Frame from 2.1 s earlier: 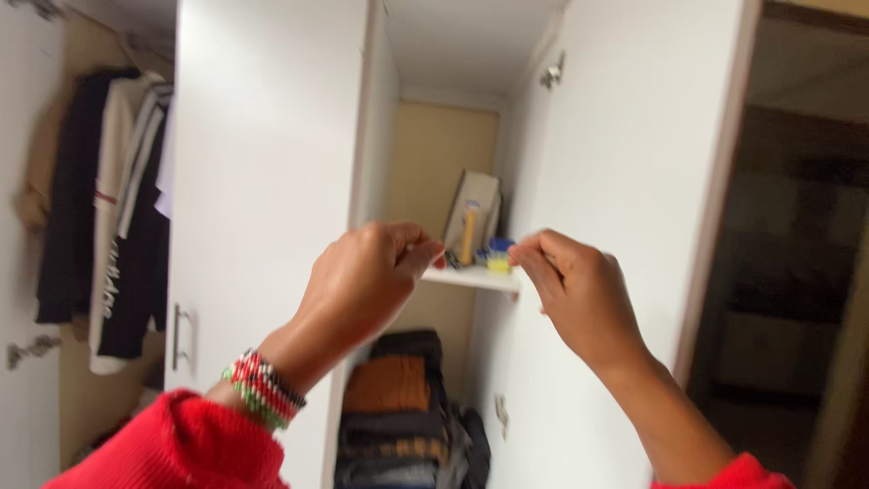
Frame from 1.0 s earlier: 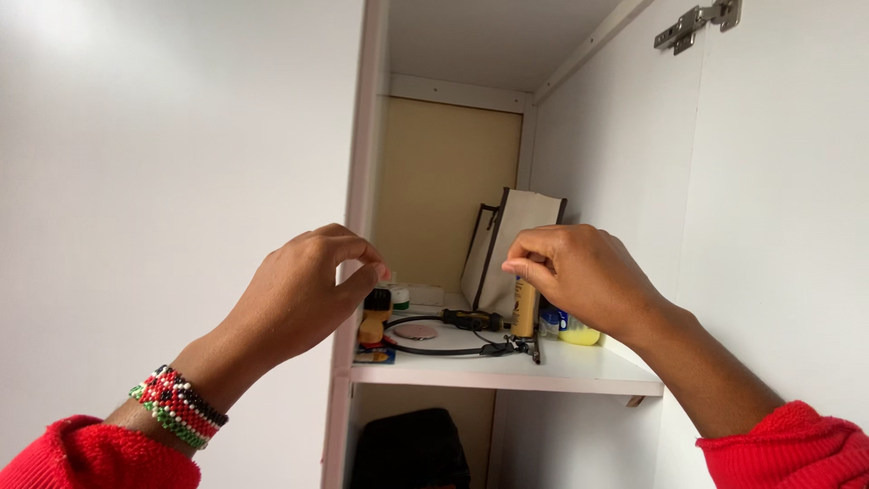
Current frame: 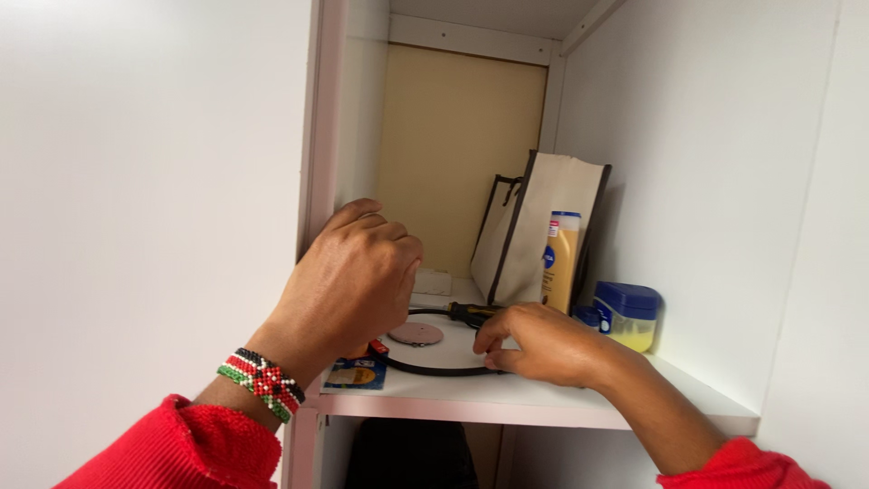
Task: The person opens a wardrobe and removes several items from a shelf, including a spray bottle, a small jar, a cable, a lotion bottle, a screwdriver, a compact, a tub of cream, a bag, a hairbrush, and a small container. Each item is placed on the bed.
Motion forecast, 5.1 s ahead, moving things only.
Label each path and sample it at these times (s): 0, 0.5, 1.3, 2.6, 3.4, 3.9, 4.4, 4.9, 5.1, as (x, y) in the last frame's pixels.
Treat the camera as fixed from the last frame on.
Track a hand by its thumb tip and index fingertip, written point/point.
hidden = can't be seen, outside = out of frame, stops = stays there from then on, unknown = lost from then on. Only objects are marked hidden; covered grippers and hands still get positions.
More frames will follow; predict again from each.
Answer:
black neckband earphones: (434, 364) (459, 320) (509, 233) outside hidden hidden hidden hidden hidden
left hand: (405, 258)/(404, 271) (400, 253)/(405, 269) (439, 249)/(417, 239) outside unknown
right hand: (488, 363)/(482, 357) (508, 333)/(502, 332) (562, 225)/(550, 226) outside unknown

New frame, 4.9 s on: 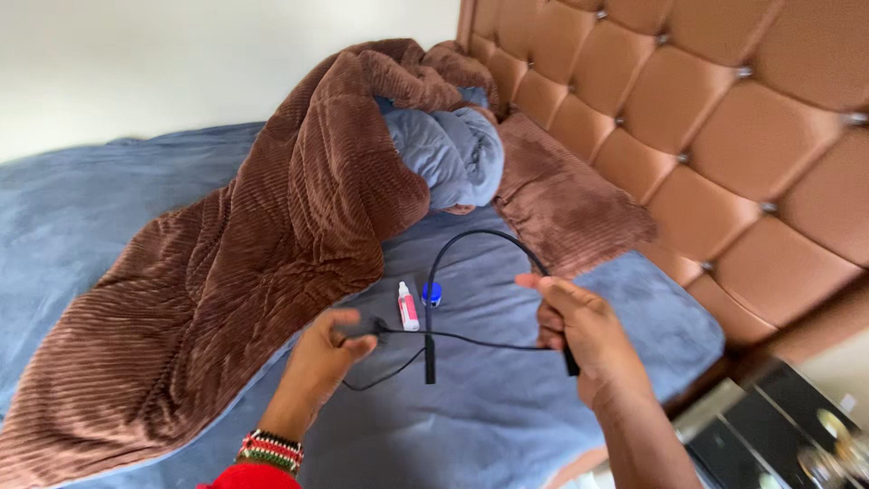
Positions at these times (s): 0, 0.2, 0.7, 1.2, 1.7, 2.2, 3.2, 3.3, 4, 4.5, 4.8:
black neckband earphones: (468, 302) (502, 241) (505, 246) (484, 284) (482, 277) (482, 277) hidden hidden hidden hidden hidden
left hand: (370, 339)/(360, 320) (389, 294)/(391, 298) (445, 256)/(449, 258) (455, 278)/(452, 279) (446, 275)/(437, 277) (409, 257)/(404, 259) unknown
right hand: (543, 279)/(520, 280) (567, 216)/(553, 223) (546, 253)/(536, 255) (519, 300)/(510, 303) (490, 284)/(497, 275) (440, 257)/(436, 258) unknown

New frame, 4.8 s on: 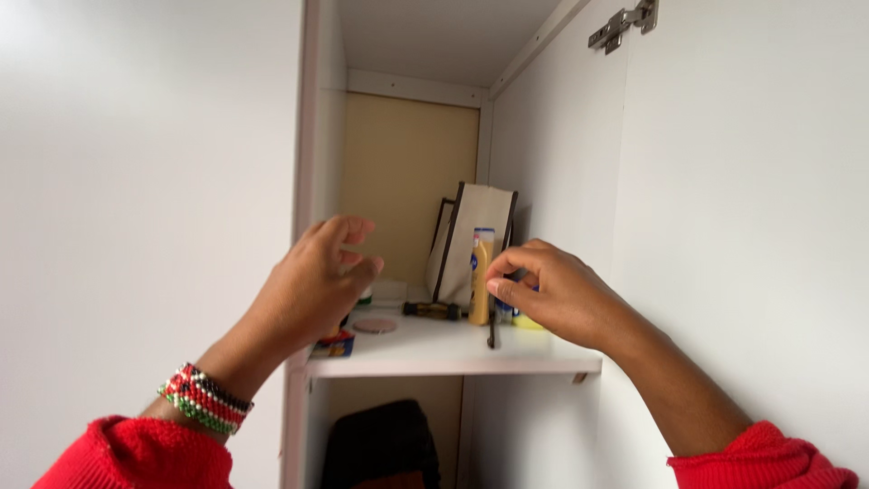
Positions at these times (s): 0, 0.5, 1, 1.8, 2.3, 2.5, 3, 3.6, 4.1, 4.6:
yellow Nivea lotion bottle: (481, 277) (481, 277) (481, 277) (457, 258) (385, 253) (388, 256) (383, 259) (400, 263) (395, 253) (426, 324)
dark brown cosmetic pencil: (492, 330) (492, 330) (492, 330) (492, 330) (492, 330) (492, 330) (492, 330) (494, 332) (458, 297) (512, 315)
left hand: (377, 256)/(363, 226) (435, 226)/(426, 201) (383, 223)/(382, 207) (389, 225)/(384, 208) (409, 235)/(388, 221) (413, 234)/(396, 231) (413, 235)/(396, 240) (421, 230)/(415, 249) (415, 224)/(410, 234) (442, 295)/(452, 313)
right hand: (492, 280)/(492, 284) (513, 203)/(514, 206) (475, 233)/(494, 204) (451, 226)/(466, 204) (402, 205)/(401, 194) (414, 206)/(409, 200) (477, 216)/(491, 243) (471, 320)/(492, 317) (484, 303)/(493, 310) (521, 341)/(507, 349)

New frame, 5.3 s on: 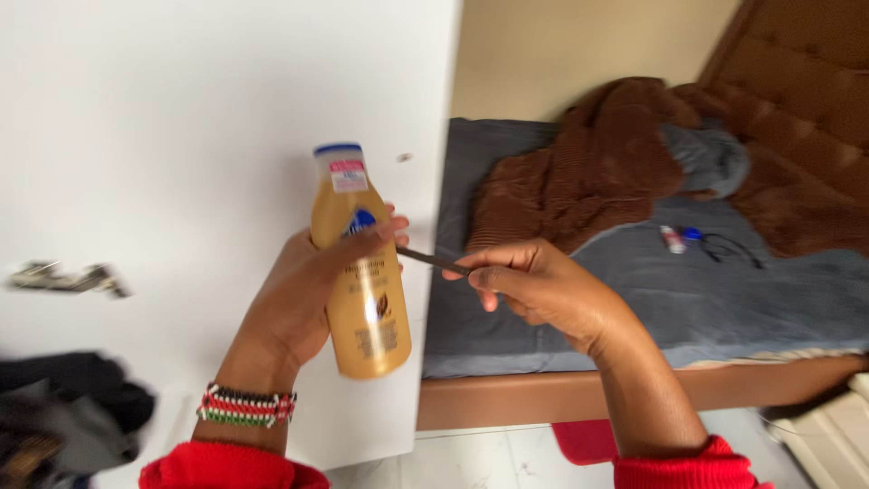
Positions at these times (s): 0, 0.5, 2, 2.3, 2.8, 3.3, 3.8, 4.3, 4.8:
yellow Nivea lotion bottle: (360, 265) (625, 290) (677, 151) (678, 151) (685, 223) (656, 244) (682, 230) (660, 242) (683, 209)
dark brown cosmetic pencil: (437, 262) (713, 280) (818, 151) (811, 147) (777, 221) (714, 253) (708, 250) stops
left hand: (385, 227)/(392, 214) (663, 261)/(651, 266) (680, 112)/(683, 131) (690, 135)/(683, 139) (689, 214)/(682, 222) (658, 239)/(652, 248) (679, 228)/(676, 232) (682, 206)/(674, 215) (664, 199)/(661, 208)
right hand: (472, 271)/(451, 274) (764, 288)/(743, 283) (867, 133)/(845, 145) (849, 127)/(830, 139) (800, 208)/(784, 216) (711, 247)/(714, 250) (690, 233)/(678, 238) (670, 249)/(661, 254) (696, 214)/(685, 218)

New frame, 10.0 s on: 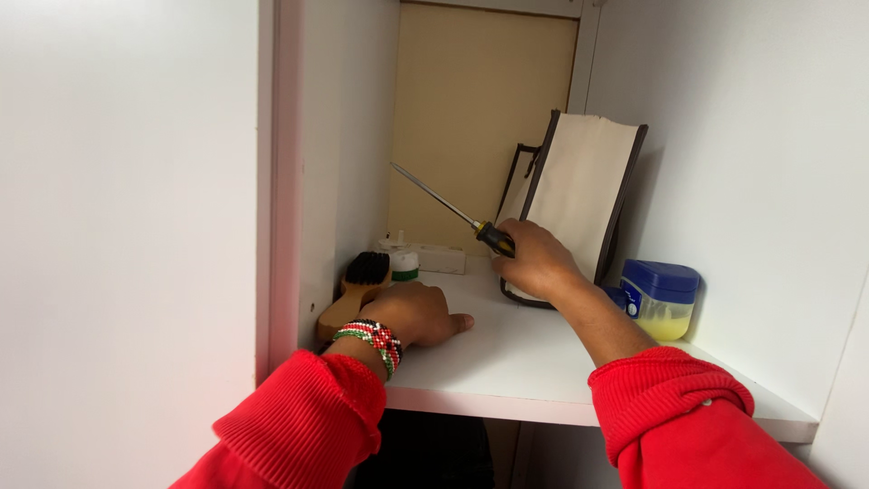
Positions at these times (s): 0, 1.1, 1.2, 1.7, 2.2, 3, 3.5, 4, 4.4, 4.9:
black and yellow screwdriver: (486, 234) (497, 229) (502, 220) (625, 292) hidden hidden hidden hidden hidden hidden
round pink compact mirror: hidden hidden hidden (471, 334) outside hidden hidden hidden hidden hidden
left hand: (469, 322)/(424, 334) (450, 236)/(439, 274) (458, 240)/(446, 280) (461, 273)/(513, 279) outside unknown
right hand: (500, 264)/(501, 242) (502, 259)/(512, 237) (506, 253)/(518, 227) (614, 339)/(631, 310) outside unknown

